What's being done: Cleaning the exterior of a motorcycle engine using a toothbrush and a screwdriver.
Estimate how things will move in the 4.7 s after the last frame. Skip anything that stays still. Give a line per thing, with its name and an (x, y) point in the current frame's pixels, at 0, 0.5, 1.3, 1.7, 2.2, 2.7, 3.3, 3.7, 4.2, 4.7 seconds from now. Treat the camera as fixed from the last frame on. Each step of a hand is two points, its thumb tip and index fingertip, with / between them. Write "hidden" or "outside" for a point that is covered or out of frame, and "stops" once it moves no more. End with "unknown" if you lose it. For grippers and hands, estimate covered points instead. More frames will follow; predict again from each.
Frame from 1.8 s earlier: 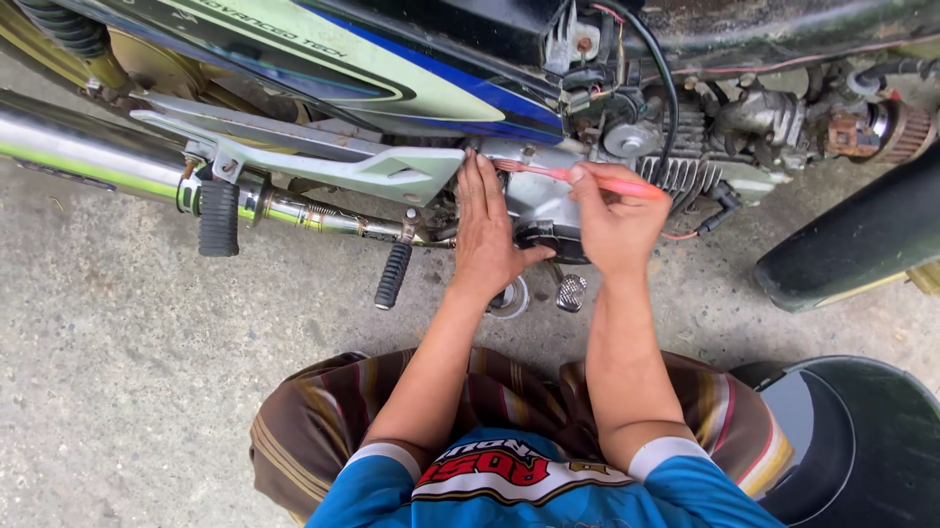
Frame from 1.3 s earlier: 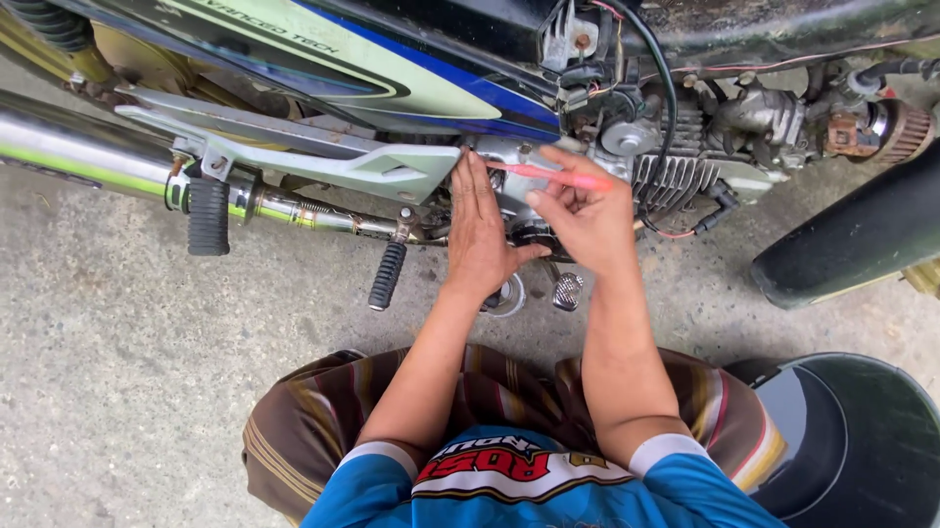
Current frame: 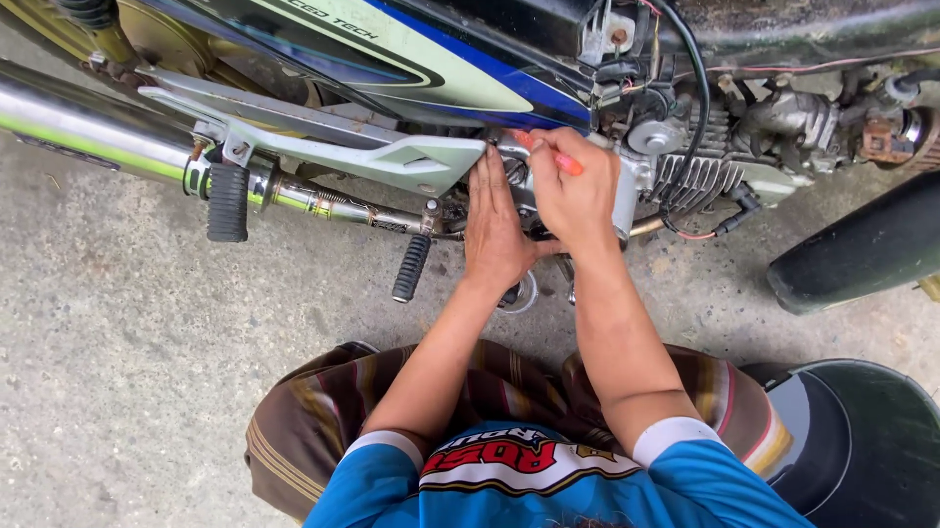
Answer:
pink-orange toothbrush: (545, 151) (550, 174) (567, 176) (497, 172) (502, 200) (551, 207) (505, 210) (595, 228) (636, 210) (654, 210)
left hand: (568, 254)/(488, 154) (556, 245)/(483, 158) (566, 249)/(466, 159) (542, 225)/(469, 167) (530, 214)/(462, 171) (560, 245)/(458, 168) (523, 218)/(448, 179) (544, 258)/(506, 200) (602, 239)/(534, 180) (611, 243)/(572, 178)
right hand: (545, 150)/(540, 145) (555, 174)/(552, 162) (578, 168)/(563, 166) (495, 172)/(492, 163) (502, 200)/(499, 188) (553, 205)/(547, 199) (502, 217)/(500, 208) (603, 229)/(602, 223) (658, 217)/(656, 206) (677, 219)/(673, 212)

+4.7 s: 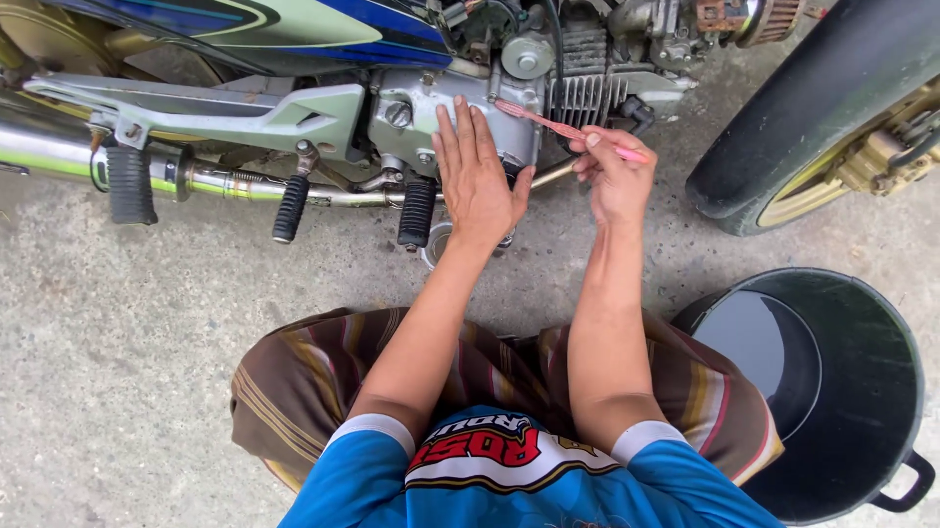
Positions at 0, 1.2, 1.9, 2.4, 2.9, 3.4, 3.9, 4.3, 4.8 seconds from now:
pink-orange toothbrush: (570, 132) (580, 168) (559, 180) (599, 189) (562, 199) (536, 211) (573, 202) (571, 209) (486, 217)
left hand: (530, 170)/(470, 107) (525, 151)/(514, 109) (520, 148)/(510, 111) (489, 154)/(499, 133) (478, 234)/(444, 175) (492, 249)/(460, 206) (450, 212)/(466, 188) (449, 209)/(481, 187) (456, 206)/(469, 194)
right hand: (592, 135)/(589, 130) (592, 183)/(585, 170) (569, 201)/(560, 188) (614, 192)/(610, 178) (560, 198)/(562, 188) (530, 206)/(531, 196) (559, 201)/(559, 195) (571, 202)/(569, 193) (478, 219)/(473, 210)

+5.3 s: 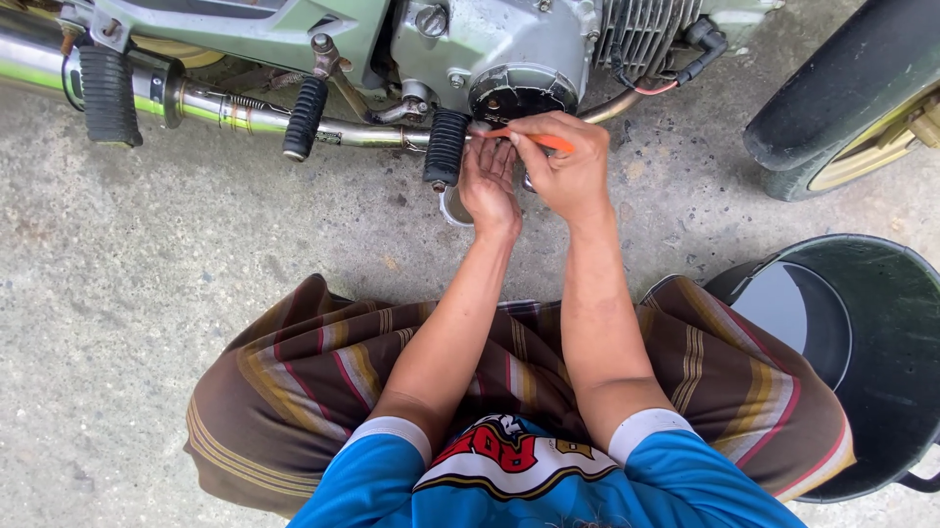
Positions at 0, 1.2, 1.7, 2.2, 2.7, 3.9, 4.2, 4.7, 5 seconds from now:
pink-orange toothbrush: (526, 136) (583, 122) (561, 152) (563, 163) (610, 77) (536, 138) (587, 134) (595, 128) (601, 109)
left hand: (468, 149)/(481, 128) (568, 127)/(529, 65) (579, 133)/(532, 60) (569, 129)/(520, 62) (569, 142)/(483, 95) (504, 147)/(505, 129) (534, 150)/(530, 133) (528, 138)/(538, 140) (526, 132)/(537, 136)
right hand: (516, 132)/(515, 123) (595, 131)/(593, 130) (578, 158)/(558, 129) (575, 166)/(561, 143) (619, 62)/(624, 71) (532, 142)/(516, 132) (586, 135)/(577, 124) (589, 134)/(580, 123) (590, 114)/(592, 106)

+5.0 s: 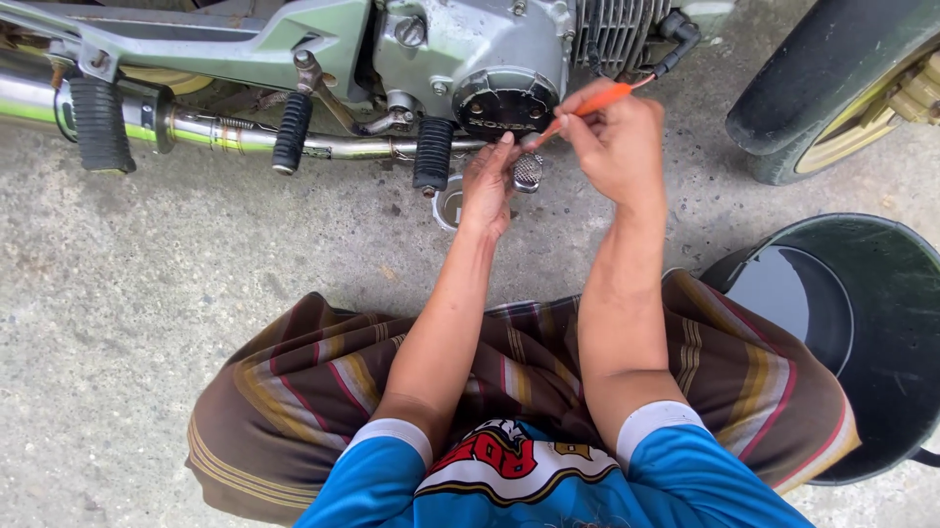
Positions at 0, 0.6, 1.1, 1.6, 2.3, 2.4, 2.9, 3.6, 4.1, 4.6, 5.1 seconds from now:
pink-orange toothbrush: (576, 111) (467, 173) (495, 144) (525, 112) (575, 123) (557, 122) (579, 132) (589, 129) (609, 117) (602, 91) (609, 80)
left hand: (508, 137)/(519, 140) (444, 170)/(448, 161) (451, 167)/(453, 167) (469, 138)/(469, 112) (457, 133)/(492, 122) (457, 133)/(494, 129) (455, 129)/(498, 124) (441, 129)/(513, 119) (441, 127)/(516, 117) (484, 131)/(457, 123) (474, 143)/(448, 125)
right hand: (565, 117)/(567, 108) (459, 167)/(470, 167) (459, 203)/(460, 196) (528, 115)/(527, 106) (581, 121)/(580, 112) (557, 121)/(555, 112) (584, 134)/(581, 120) (588, 132)/(583, 120) (617, 112)/(598, 110) (603, 83)/(601, 89) (617, 62)/(616, 67)

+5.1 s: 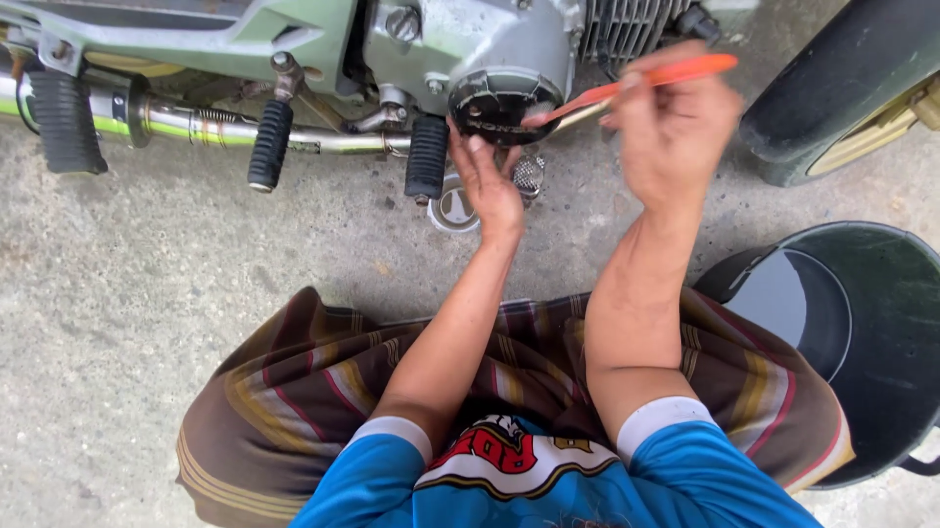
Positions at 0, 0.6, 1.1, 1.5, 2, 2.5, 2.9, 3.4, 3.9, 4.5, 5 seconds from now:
pink-orange toothbrush: (624, 88) (535, 122) (514, 129) (522, 119) (498, 77) (449, 80) (516, 147) (490, 175) (548, 167) (624, 139) (599, 132)
left hand: (478, 146)/(451, 125) (449, 161)/(463, 126) (463, 160)/(468, 127) (485, 160)/(470, 125) (508, 154)/(480, 122) (500, 172)/(497, 135) (484, 161)/(481, 140) (483, 155)/(470, 123) (471, 148)/(489, 135) (526, 155)/(525, 146) (547, 150)/(548, 141)
right hand: (633, 69)/(632, 75) (538, 118)/(541, 112) (512, 125)/(519, 120) (525, 110)/(534, 110) (494, 66)/(497, 61) (446, 88)/(443, 61) (509, 152)/(496, 138) (486, 172)/(481, 158) (548, 172)/(536, 159) (623, 139)/(621, 133) (588, 129)/(589, 126)

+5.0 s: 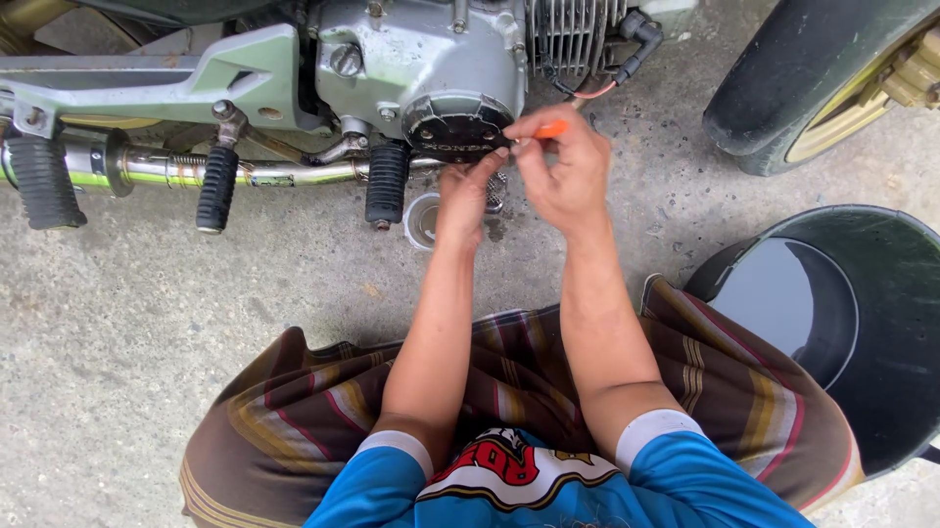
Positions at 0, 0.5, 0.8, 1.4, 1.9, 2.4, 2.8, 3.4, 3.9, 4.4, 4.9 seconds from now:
pink-orange toothbrush: (539, 133) (495, 43) (496, 58) (531, 87) (549, 80) (576, 90) (539, 130) (565, 106) (501, 55) (543, 62) (560, 97)
left hand: (504, 154)/(506, 144) (491, 149)/(411, 136) (510, 154)/(416, 141) (549, 163)/(428, 122) (507, 128)/(395, 79) (511, 124)/(426, 66) (523, 116)/(464, 47) (498, 79)/(478, 46) (494, 50)/outside (502, 67)/(454, 7) (503, 64)/(506, 22)
right hand: (528, 132)/(528, 129) (490, 63)/(479, 34) (491, 47)/(504, 12) (550, 68)/(565, 68) (573, 62)/(579, 75) (599, 88)/(600, 108) (556, 139)/(563, 149) (574, 103)/(571, 98) (499, 50)/(496, 30) (555, 50)/(542, 47) (577, 97)/(564, 85)

